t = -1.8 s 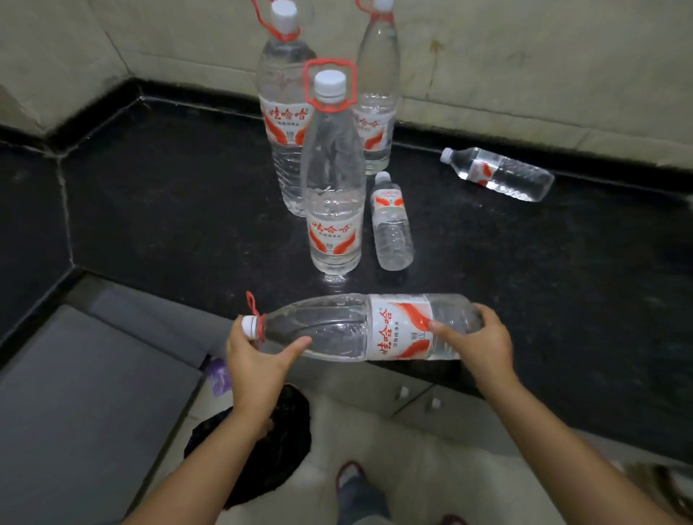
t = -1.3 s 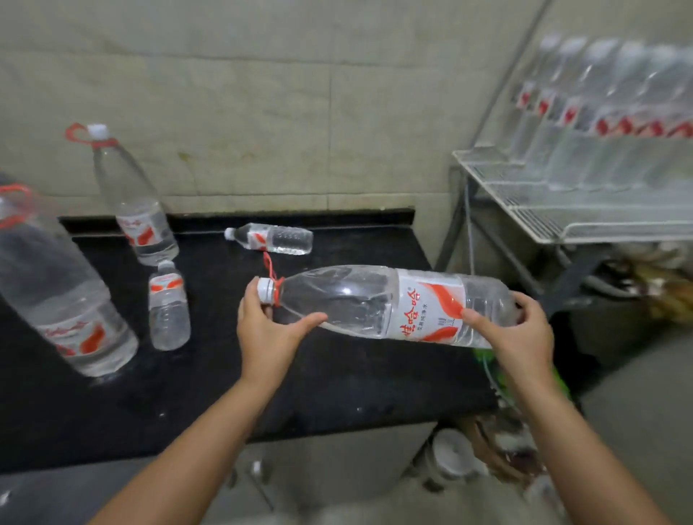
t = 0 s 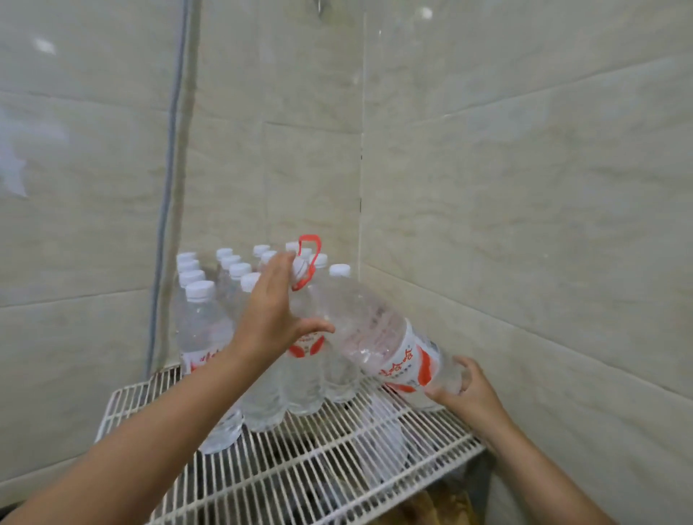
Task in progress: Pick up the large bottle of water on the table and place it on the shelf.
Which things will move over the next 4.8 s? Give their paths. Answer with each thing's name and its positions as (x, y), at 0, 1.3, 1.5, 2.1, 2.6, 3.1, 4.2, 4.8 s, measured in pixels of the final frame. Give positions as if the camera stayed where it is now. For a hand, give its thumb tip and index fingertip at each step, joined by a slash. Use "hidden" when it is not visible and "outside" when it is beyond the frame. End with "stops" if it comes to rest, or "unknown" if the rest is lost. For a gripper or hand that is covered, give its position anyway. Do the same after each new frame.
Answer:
large tapered water bottle with red handle: (377, 338) (378, 281) (367, 272) (354, 264) (358, 263) (351, 256) stops
left hand: (328, 349)/(294, 267) (350, 284)/(324, 258) (345, 282)/(312, 250) (340, 289)/(310, 259) (340, 289)/(309, 268) (351, 327)/(323, 279) unknown
right hand: (418, 396)/(448, 359) (354, 314)/(397, 290) (342, 302)/(381, 285) (332, 300)/(358, 306) (355, 300)/(374, 283) (381, 332)/(386, 309) unknown

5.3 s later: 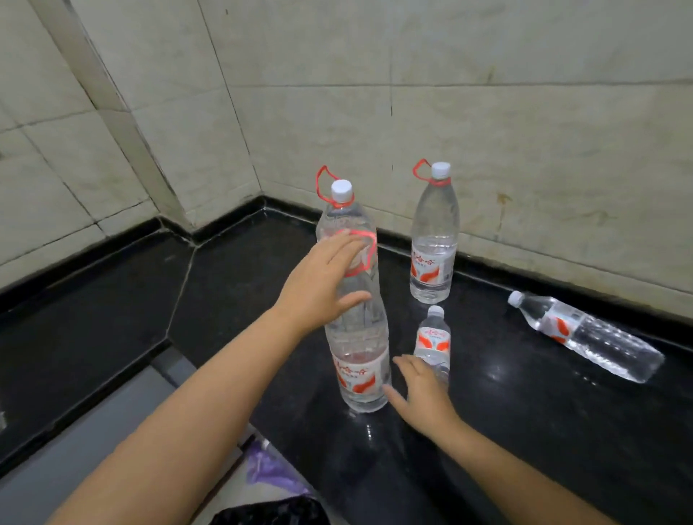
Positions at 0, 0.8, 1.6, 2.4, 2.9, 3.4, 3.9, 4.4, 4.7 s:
large tapered water bottle with red handle: (358, 330) (282, 373) (327, 360) hidden hidden hidden hidden hidden hidden
left hand: (364, 299)/(361, 243) (220, 378)/(191, 374) (253, 355)/(236, 348) unknown
right hand: (380, 379)/(390, 351) (304, 364)/(335, 329) (361, 370)/(411, 341) unknown

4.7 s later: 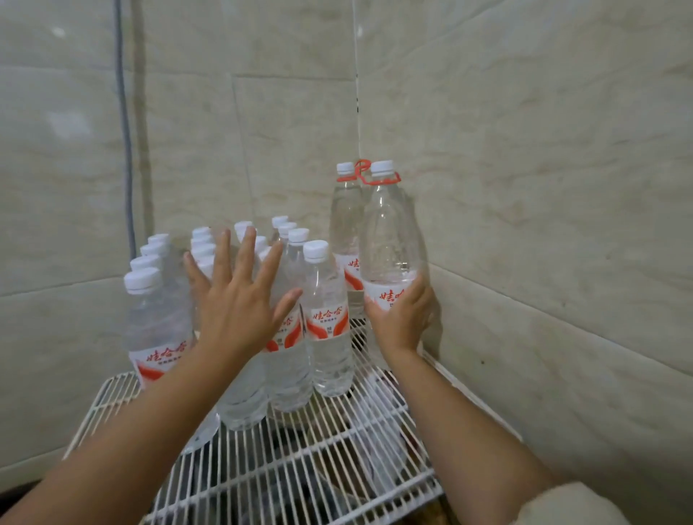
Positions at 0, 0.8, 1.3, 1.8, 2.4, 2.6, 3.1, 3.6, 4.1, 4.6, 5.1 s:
large tapered water bottle with red handle: (391, 265) (382, 248) (378, 239) stops
left hand: (307, 281)/(274, 227) (294, 280)/(263, 238) (264, 312)/(230, 268) outside unknown
right hand: (365, 296)/(420, 269) (347, 296)/(398, 271) (356, 300)/(369, 277) outside unknown

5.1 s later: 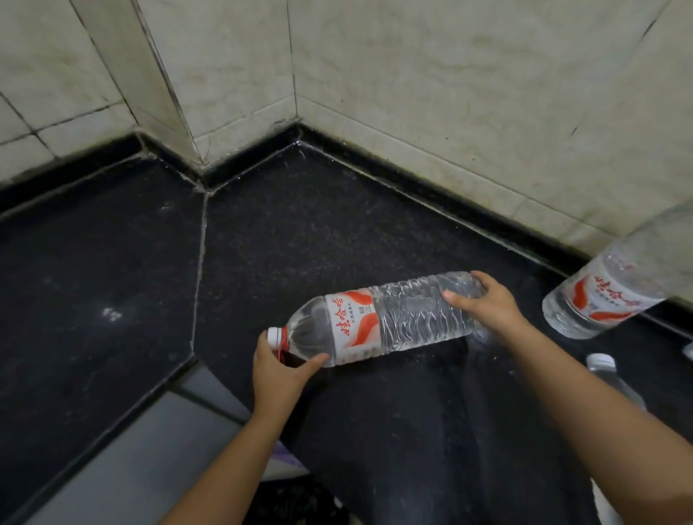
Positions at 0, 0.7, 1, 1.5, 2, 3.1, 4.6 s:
large wide ribbed water bottle with red handle: (377, 319) (570, 354) outside hidden hidden hidden hidden
left hand: (325, 358)/(290, 337) (481, 379)/(431, 304) outside unknown
right hand: (439, 295)/(469, 272) outside unknown

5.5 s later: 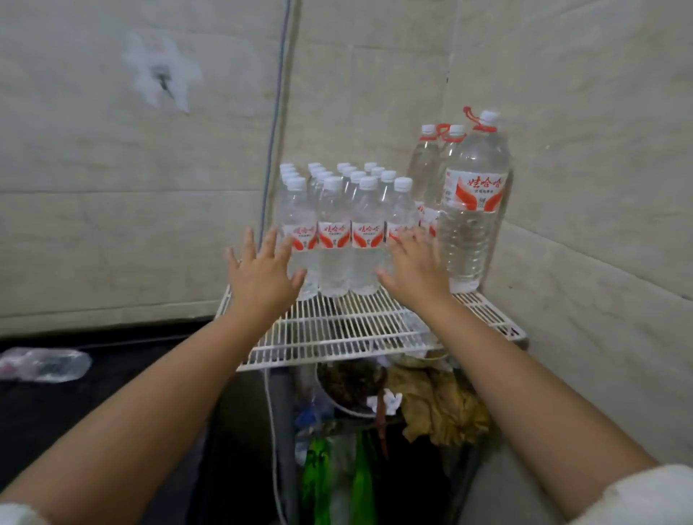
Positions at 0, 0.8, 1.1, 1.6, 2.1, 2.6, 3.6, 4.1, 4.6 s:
left hand: (305, 261)/(289, 226) outside outside outside outside outside outside outside outside
right hand: (374, 265)/(387, 230) outside outside outside outside outside outside outside outside

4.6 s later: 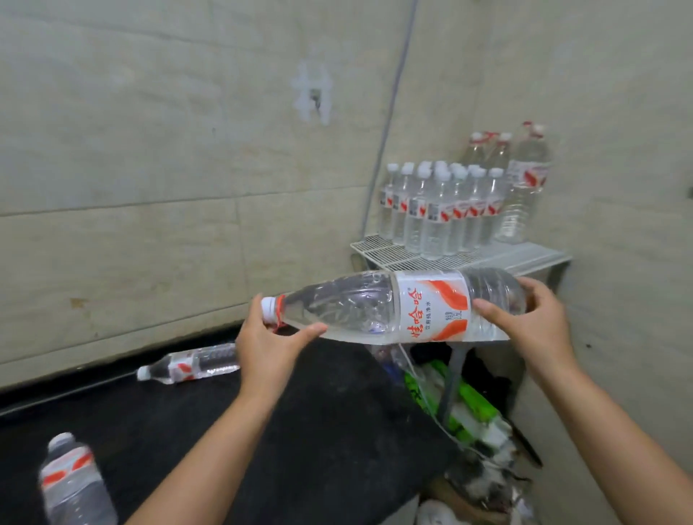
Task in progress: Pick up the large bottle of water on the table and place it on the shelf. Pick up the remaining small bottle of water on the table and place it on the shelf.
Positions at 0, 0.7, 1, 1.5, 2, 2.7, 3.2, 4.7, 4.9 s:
large tapered water bottle with red handle: (395, 306) (519, 228) (523, 210) (524, 206) (543, 190) (543, 196) (550, 196) hidden hidden
left hand: (328, 326)/(288, 308) (479, 224)/(454, 210) (504, 199)/(465, 180) (522, 188)/(500, 153) (555, 172)/(549, 132) (496, 199)/(483, 179) (493, 205)/(481, 184) (211, 514)/(161, 514) (143, 483)/(96, 484)
right hand: (469, 305)/(498, 278) (584, 229)/(608, 223) (576, 218)/(592, 213) (550, 226)/(556, 228) (530, 215)/(559, 183) (534, 210)/(563, 194) (543, 207)/(566, 203) (268, 388)/(261, 366) (216, 380)/(216, 361)

